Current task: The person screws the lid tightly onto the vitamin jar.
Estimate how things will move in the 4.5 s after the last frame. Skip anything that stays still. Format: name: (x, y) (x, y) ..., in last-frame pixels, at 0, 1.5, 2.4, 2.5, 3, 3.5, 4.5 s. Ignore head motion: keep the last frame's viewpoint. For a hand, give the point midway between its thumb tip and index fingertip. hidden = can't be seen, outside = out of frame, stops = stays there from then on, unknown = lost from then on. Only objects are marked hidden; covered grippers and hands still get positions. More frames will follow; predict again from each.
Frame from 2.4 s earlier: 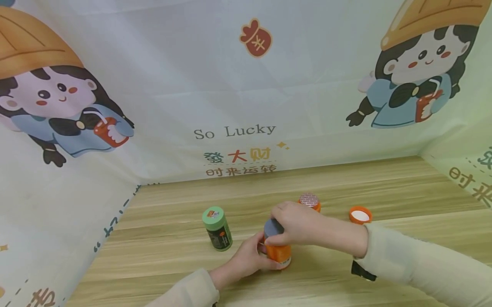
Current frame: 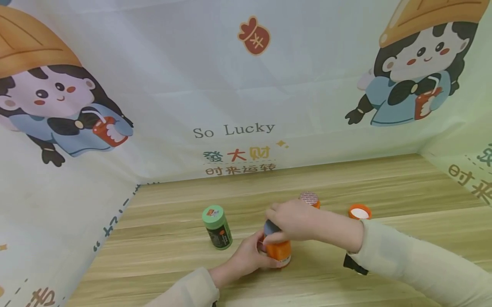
right hand: (262, 227) (270, 225) (268, 226) (268, 226) (263, 221) (272, 223) (269, 226)

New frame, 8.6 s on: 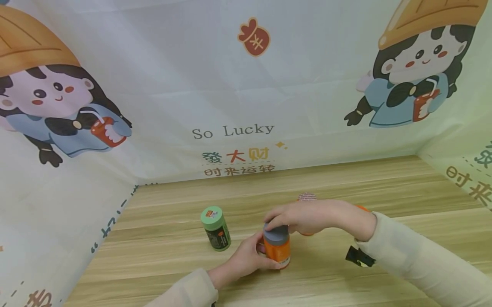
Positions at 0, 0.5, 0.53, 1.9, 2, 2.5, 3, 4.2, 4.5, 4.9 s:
orange vitamin jar for the gray lid: (278, 252) (279, 252) (279, 252) (278, 252) (277, 249) (271, 241) (265, 232) (263, 228) stops
gray jar lid: (276, 234) (275, 231) (275, 231) (276, 230) (275, 228) (269, 221) (263, 213) (259, 208) stops
left hand: (271, 242) (271, 242) (271, 242) (271, 243) (271, 243) (265, 235) (260, 227) (249, 231) (260, 237) (279, 229)
right hand: (271, 225) (267, 226) (267, 226) (270, 223) (275, 216) (317, 196) (331, 207) (341, 216) stops

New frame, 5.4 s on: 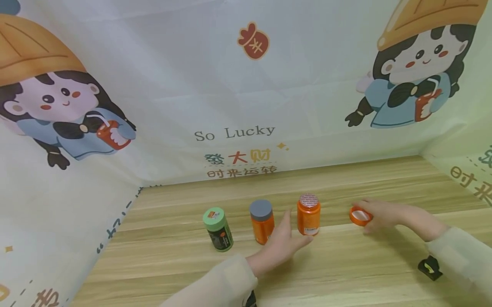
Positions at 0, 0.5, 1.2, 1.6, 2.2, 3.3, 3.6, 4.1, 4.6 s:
orange vitamin jar with foil seal: (309, 216) (309, 215) (309, 215) (309, 214) (306, 226) (286, 251) (278, 251) (272, 252) (270, 253)
orange jar lid with white liner: (361, 216) (362, 216) (361, 216) (361, 216) (361, 216) (352, 213) (338, 216) (311, 225) (302, 227)
left hand: (290, 215) (298, 209) (298, 211) (300, 211) (299, 220) (282, 245) (275, 244) (269, 245) (267, 247)
right hand: (344, 214) (345, 211) (344, 212) (345, 213) (345, 213) (338, 211) (325, 213) (300, 221) (290, 222)

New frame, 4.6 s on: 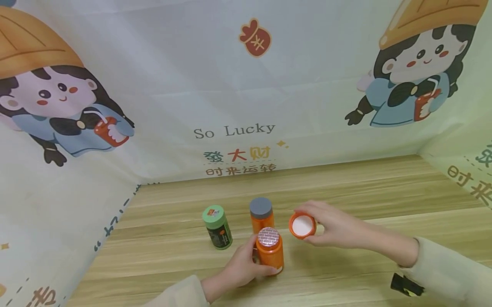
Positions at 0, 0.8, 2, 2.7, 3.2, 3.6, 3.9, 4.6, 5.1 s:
orange jar lid with white liner: (303, 225) (282, 228) (268, 239) (263, 235) (269, 239) (265, 240) (262, 238) (268, 238) (264, 236)
right hand: (290, 220) (271, 222) (257, 236) (255, 232) (259, 237) (255, 236) (257, 232) stops

